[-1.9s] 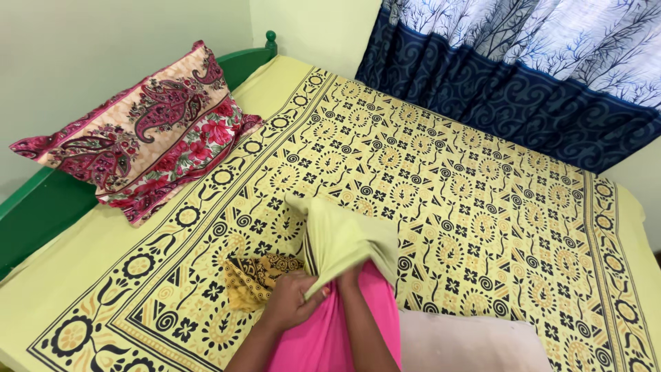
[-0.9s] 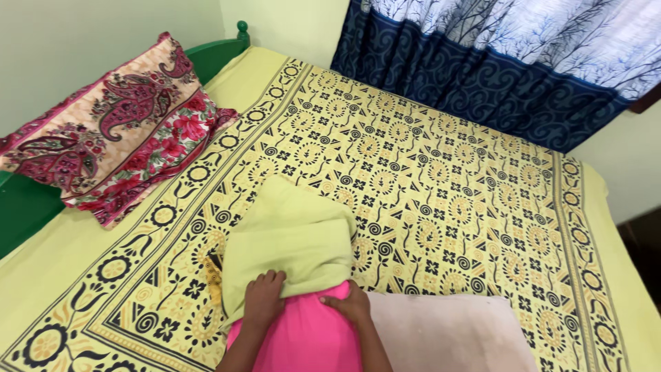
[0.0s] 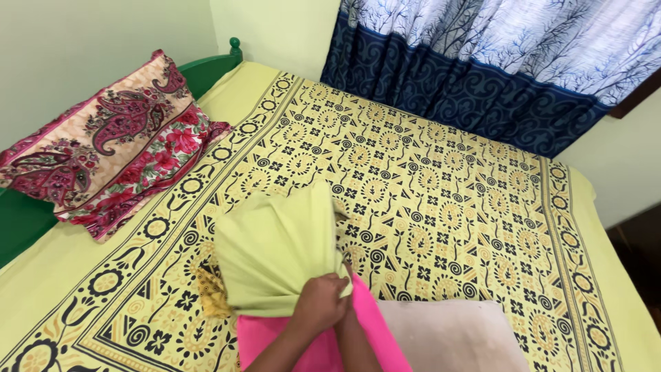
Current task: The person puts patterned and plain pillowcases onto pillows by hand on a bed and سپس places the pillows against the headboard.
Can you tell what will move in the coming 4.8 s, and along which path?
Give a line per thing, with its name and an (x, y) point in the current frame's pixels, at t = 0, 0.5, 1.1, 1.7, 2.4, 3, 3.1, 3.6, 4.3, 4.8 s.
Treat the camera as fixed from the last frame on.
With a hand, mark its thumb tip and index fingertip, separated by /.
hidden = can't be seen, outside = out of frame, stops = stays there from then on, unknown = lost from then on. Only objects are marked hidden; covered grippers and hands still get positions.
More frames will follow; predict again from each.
bright pink pillow: (315, 336) (302, 323) (325, 319) (327, 331) (311, 331) (312, 340) (312, 342) (319, 332) (305, 334) (296, 242)
yellow pillowcase with black pattern and plain back: (279, 248) (298, 241) (302, 236) (303, 242) (291, 251) (284, 255) (284, 255) (286, 252) (293, 256) (290, 261)
left hand: (345, 298)/(346, 287) (258, 297)/(239, 274) (269, 287)/(263, 276) (302, 312)/(292, 306) (267, 317)/(268, 301) (331, 275)/(335, 257) (337, 282)/(342, 269) (306, 299)/(320, 280) (258, 319)/(235, 307) (212, 237)/(210, 226)
right hand: (313, 277)/(321, 260) (339, 295)/(348, 279) (261, 320)/(280, 281) (300, 251)/(310, 242) (349, 291)/(371, 287) (321, 311)/(333, 283) (324, 306)/(332, 286) (330, 288)/(349, 265) (347, 296)/(351, 287) (366, 242)/(358, 244)

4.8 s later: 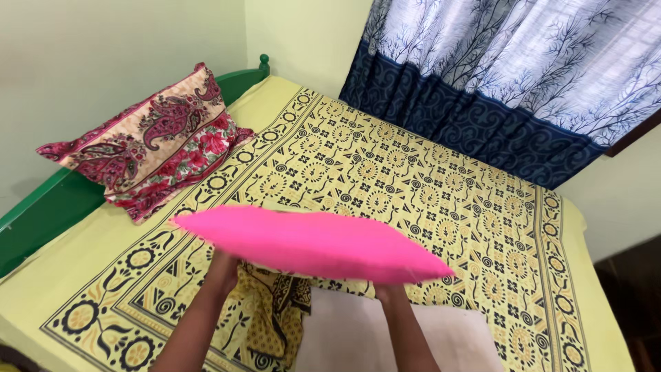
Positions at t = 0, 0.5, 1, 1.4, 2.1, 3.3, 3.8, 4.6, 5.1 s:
bright pink pillow: (312, 244) (326, 219) (325, 162) (327, 149) (322, 158) (303, 223) (321, 274) (321, 281) (351, 282)
yellow pillowcase with black pattern and plain back: (304, 260) (303, 263) (311, 266) (312, 257) (306, 254) (285, 292) (284, 332) (283, 346) (278, 333)
left hand: (245, 232)/(242, 223) (240, 192)/(237, 187) (223, 177)/(220, 173) (215, 168)/(207, 154) (226, 180)/(224, 156) (204, 220)/(204, 201) (227, 252)/(218, 226) (213, 301)/(229, 292) (245, 260)/(244, 248)
right hand: (371, 250)/(364, 251) (404, 221)/(395, 220) (420, 220)/(406, 217) (441, 201)/(444, 196) (428, 216)/(440, 193) (404, 252)/(408, 231) (277, 270)/(293, 224) (284, 272)/(292, 236) (291, 268)/(274, 237)

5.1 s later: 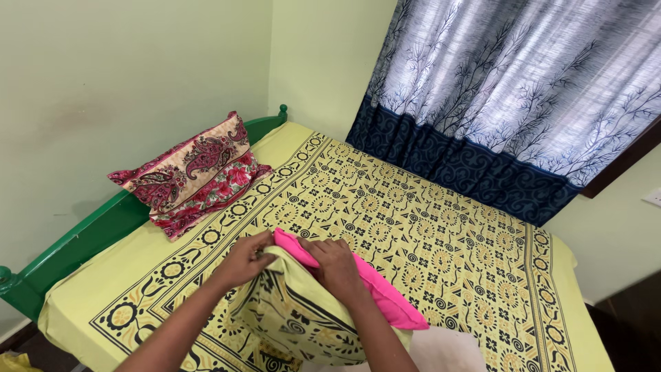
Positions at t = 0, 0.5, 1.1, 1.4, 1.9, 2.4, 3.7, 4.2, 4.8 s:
bright pink pillow: (356, 277) (365, 284) (379, 308) (328, 259) (334, 262) (316, 254) (291, 257) hidden hidden
left hand: (277, 258)/(276, 249) (296, 239)/(286, 244) (299, 254)/(299, 252) (285, 240)/(283, 235) (278, 246)/(272, 243) (263, 249)/(263, 242) (270, 275)/(273, 262) (282, 261)/(284, 257) (268, 263)/(265, 253)
right hand: (311, 265)/(300, 239) (310, 269)/(297, 251) (312, 272)/(304, 263) (324, 267)/(320, 263) (356, 291)/(354, 291) (363, 279)/(379, 280) (345, 273)/(351, 265) (341, 254)/(352, 258) (318, 259)/(325, 263)

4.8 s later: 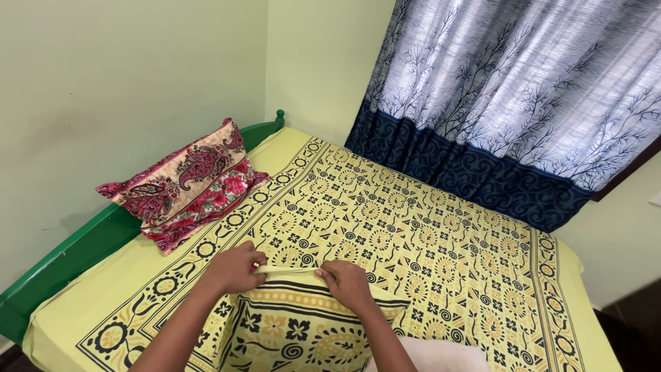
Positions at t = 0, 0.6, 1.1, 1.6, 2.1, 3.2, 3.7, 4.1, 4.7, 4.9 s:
yellow pillowcase with black pattern and plain back: (302, 325) (301, 326) (296, 321) (292, 322) (270, 297) (296, 289) (290, 318) (278, 325) (251, 325) (214, 310)
left hand: (265, 275)/(262, 264) (272, 269)/(274, 272) (249, 256)/(253, 264) (240, 263)/(240, 268) (316, 276)/(300, 248) (248, 287)/(227, 236) (259, 303)/(256, 289) (251, 316)/(246, 292) (220, 331)/(209, 307) (185, 317)/(172, 293)
right hand: (316, 270)/(324, 274) (318, 269)/(337, 280) (358, 273)/(365, 286) (365, 275)/(365, 291) (326, 238)/(324, 251) (336, 269)/(325, 259) (325, 300)/(323, 274) (330, 321)/(322, 284) (317, 296)/(311, 284) (286, 281)/(282, 263)

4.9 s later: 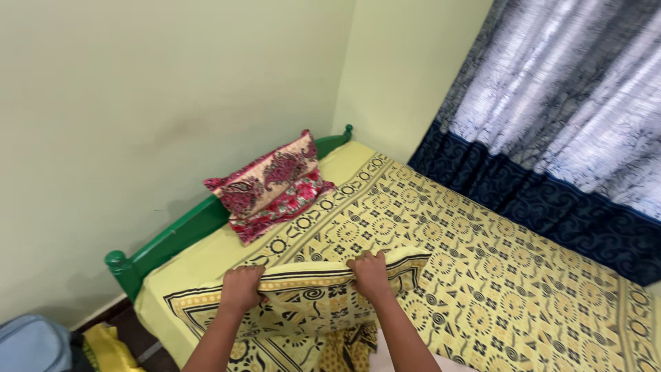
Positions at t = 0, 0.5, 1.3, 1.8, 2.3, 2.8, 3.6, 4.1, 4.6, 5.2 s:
yellow pillowcase with black pattern and plain back: (302, 300) (232, 278) (194, 250) (182, 241) (179, 239) (182, 237) (181, 242) stops
left hand: (266, 301)/(258, 278) (192, 282)/(181, 258) (166, 256)/(151, 238) (164, 242)/(147, 227) (155, 272)/(148, 246) (161, 270)/(154, 240) (231, 249)/(223, 216) (271, 247)/(265, 210) (282, 271)/(281, 228) (294, 328)/(299, 277)
right hand: (354, 287)/(353, 270) (289, 257)/(286, 238) (256, 215)/(244, 210) (240, 194)/(232, 195) (229, 243)/(216, 222) (232, 244)/(223, 220) (277, 238)/(278, 211) (315, 240)/(320, 217) (341, 261)/(349, 236) (367, 321)/(379, 293)

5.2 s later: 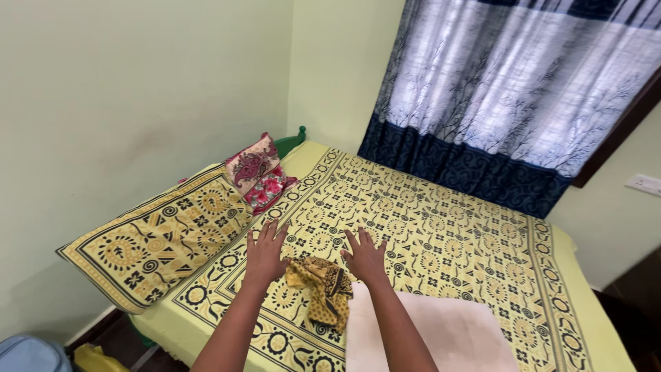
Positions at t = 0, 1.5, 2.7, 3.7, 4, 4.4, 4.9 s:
off-white bare pillow: (429, 336) (429, 336) (429, 336) (429, 336) (429, 336) (433, 359) (439, 356)
left hand: (287, 262)/(285, 223) (360, 336)/(358, 291) outside/(384, 343) outside/(385, 346) outside/(380, 345) outside/(368, 348) outside/(359, 342)
right hand: (341, 250)/(347, 229) (418, 319)/(424, 294) outside/(458, 360) (413, 371)/(433, 361) outside outside (447, 345)/(464, 342)

